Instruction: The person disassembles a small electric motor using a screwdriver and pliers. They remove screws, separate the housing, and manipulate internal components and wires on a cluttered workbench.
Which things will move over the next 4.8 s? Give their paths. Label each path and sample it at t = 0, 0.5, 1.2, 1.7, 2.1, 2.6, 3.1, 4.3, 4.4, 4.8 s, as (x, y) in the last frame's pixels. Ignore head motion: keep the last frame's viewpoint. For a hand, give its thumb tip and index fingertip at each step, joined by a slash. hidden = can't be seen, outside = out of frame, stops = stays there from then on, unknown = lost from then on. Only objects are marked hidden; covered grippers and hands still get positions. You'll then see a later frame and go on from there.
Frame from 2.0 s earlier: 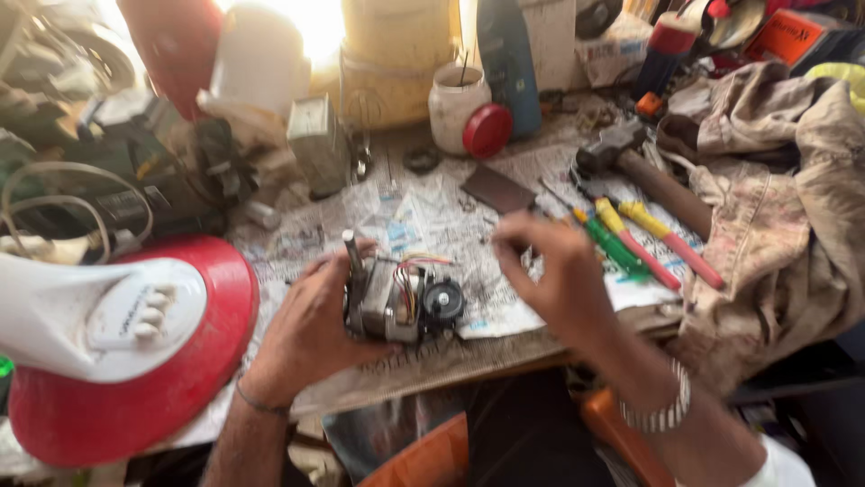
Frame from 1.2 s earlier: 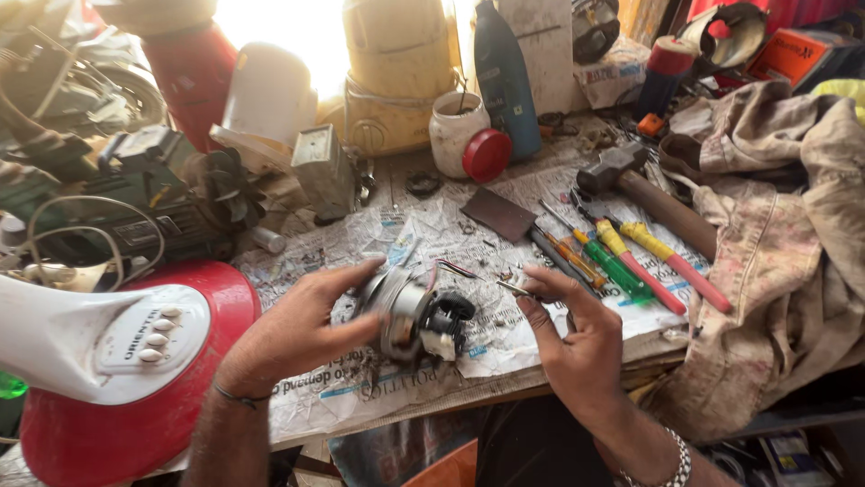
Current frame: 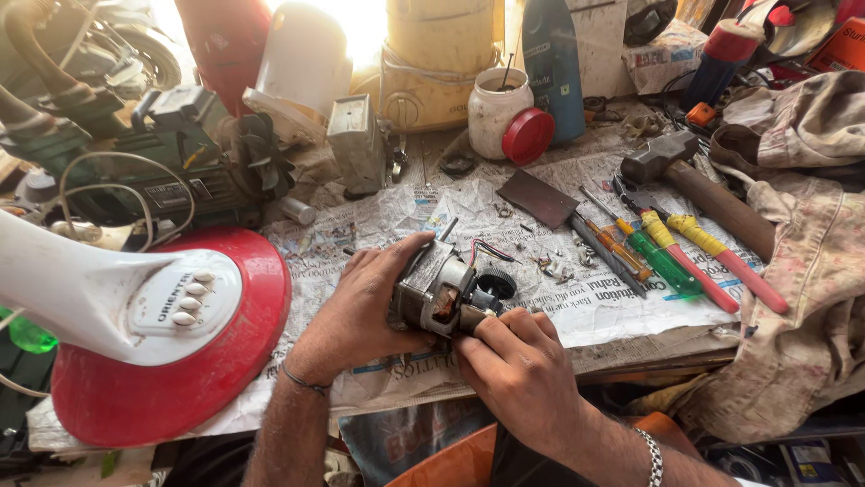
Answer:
small electric fan motor: (443, 291) (468, 289) (508, 281) (489, 278) (487, 281) (495, 277) (499, 280) (502, 280) (506, 282) (510, 278)
orange-handled screwdriver: (618, 250) (618, 250) (618, 250) (618, 250) (618, 250) (618, 250) (618, 250) (682, 233) (708, 227) (601, 402)
left hand: (427, 350)/(425, 234) (452, 360)/(450, 226) (491, 364)/(488, 204) (474, 357)/(464, 207) (474, 348)/(463, 213) (482, 346)/(474, 210) (494, 359)/(468, 214) (501, 352)/(464, 255) (516, 348)/(468, 279) (505, 353)/(483, 304)
right hand: (464, 358)/(464, 347) (490, 369)/(493, 351) (535, 374)/(530, 356) (551, 370)/(525, 353) (545, 367)/(528, 349) (524, 350)/(522, 334) (516, 361)/(517, 340) (693, 247)/(715, 234) (711, 243)/(736, 225) (603, 407)/(621, 379)

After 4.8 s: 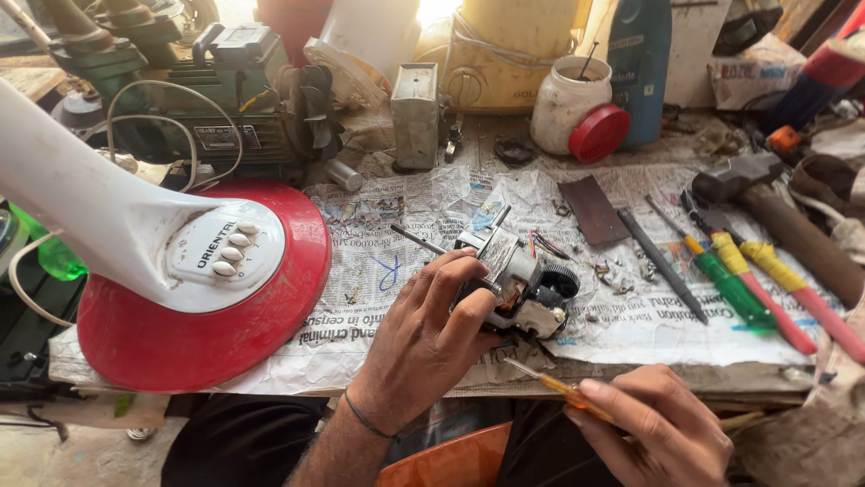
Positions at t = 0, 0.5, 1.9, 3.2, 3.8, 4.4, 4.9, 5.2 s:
small electric fan motor: (514, 281) (517, 284) (513, 286) (514, 286) (514, 285) (497, 319) (479, 319) (477, 314)
orange-handled screwdriver: (574, 396) (575, 371) (567, 361) (561, 352) (553, 351) (596, 375) (596, 324) (584, 307)
left hand: (499, 345)/(488, 300) (489, 334)/(482, 331) (489, 337)/(508, 274) (488, 344)/(508, 272) (489, 332)/(529, 235) (476, 332)/(511, 260) (494, 292)/(499, 277) (494, 277)/(488, 268)
right hand: (577, 404)/(595, 381) (576, 379)/(586, 357) (559, 371)/(562, 344) (547, 362)/(554, 338) (542, 364)/(552, 337) (573, 385)/(593, 341) (574, 335)/(594, 322) (560, 316)/(565, 297)

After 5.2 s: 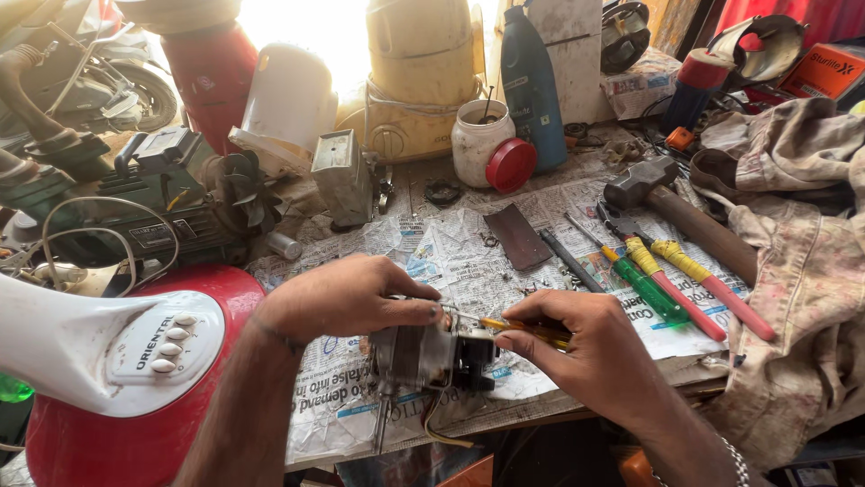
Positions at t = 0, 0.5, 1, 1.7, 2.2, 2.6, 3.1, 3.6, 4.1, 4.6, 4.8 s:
small electric fan motor: (427, 353) (450, 331) stops
orange-handled screwdriver: (524, 329) (546, 304) (535, 312) (531, 317) (530, 319) (532, 319) (530, 320) (533, 321) (521, 315) (521, 316) (532, 320)
left hand: (434, 316)/(434, 305) (473, 349)/(453, 285) (463, 360)/(461, 299) stops
right hand: (502, 342)/(507, 322) (529, 314)/(529, 284) (521, 327)/(515, 298) (517, 333)/(516, 303) (514, 333)/(508, 298) (513, 332)/(513, 303) (497, 330)/(513, 305) (505, 325)/(527, 319) (508, 317)/(522, 316) (514, 319)/(517, 316) (502, 324)/(514, 313)

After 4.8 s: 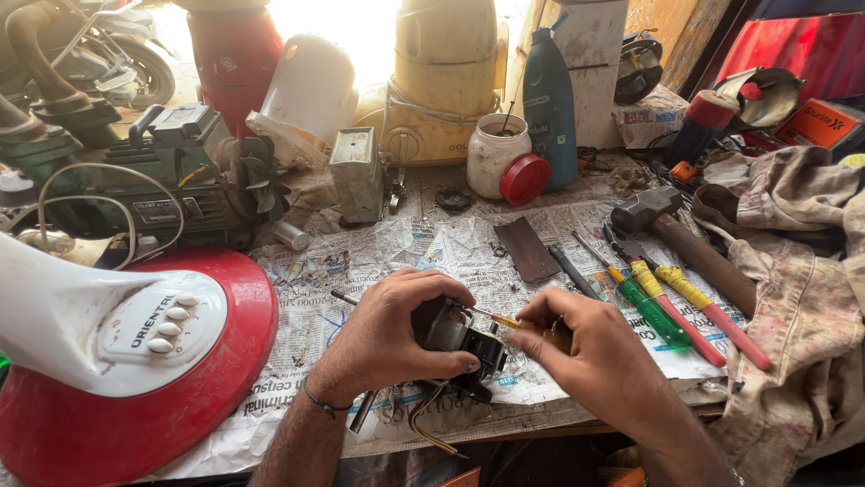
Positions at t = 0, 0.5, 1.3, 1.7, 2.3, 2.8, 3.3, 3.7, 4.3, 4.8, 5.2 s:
orange-handled screwdriver: (537, 331) (537, 331) (533, 336) (531, 339) (519, 334) (528, 340) (526, 343) (530, 343) (532, 341) stops
left hand: (471, 367)/(468, 309) (466, 370)/(465, 305) (465, 371)/(462, 309) (463, 371)/(462, 307) (461, 371)/(463, 309) (461, 368)/(452, 288) (461, 369)/(453, 304) (458, 374)/(460, 303) stops
right hand: (507, 333)/(517, 324) (508, 334)/(521, 332) (504, 339)/(513, 326) (500, 343)/(503, 317) (501, 334)/(494, 314) (497, 336)/(496, 317) (497, 337)/(496, 321) (498, 340)/(496, 322) (494, 338)/(495, 324) (505, 339)/(495, 315) (505, 337)/(504, 321)

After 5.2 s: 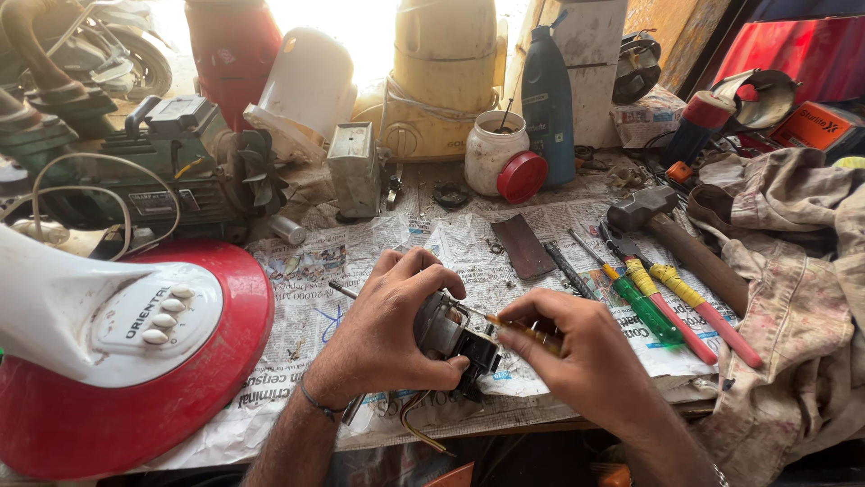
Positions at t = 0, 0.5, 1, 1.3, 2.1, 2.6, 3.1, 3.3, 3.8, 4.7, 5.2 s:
orange-handled screwdriver: (531, 334) (514, 328) (512, 326) (530, 330) (528, 337) (530, 333) (529, 331) (512, 330) (516, 329) (511, 328) (516, 338)
left hand: (457, 369)/(458, 297) (457, 370)/(457, 299) (456, 367)/(455, 300) (457, 368)/(456, 300) (456, 370)/(455, 303) (456, 370)/(455, 304) (454, 369)/(455, 303) (454, 371)/(455, 304) (452, 369)/(453, 305) (486, 376)/(438, 292) (481, 378)/(438, 302)

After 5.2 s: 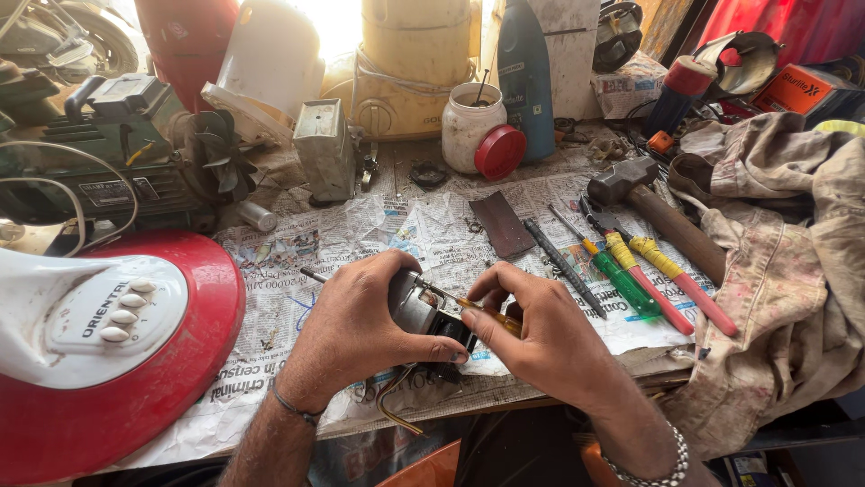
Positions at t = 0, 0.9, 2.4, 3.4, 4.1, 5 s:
left hand: (460, 359)/(416, 285) (454, 362)/(415, 277) (453, 364)/(418, 274) (455, 373)/(418, 269) stops

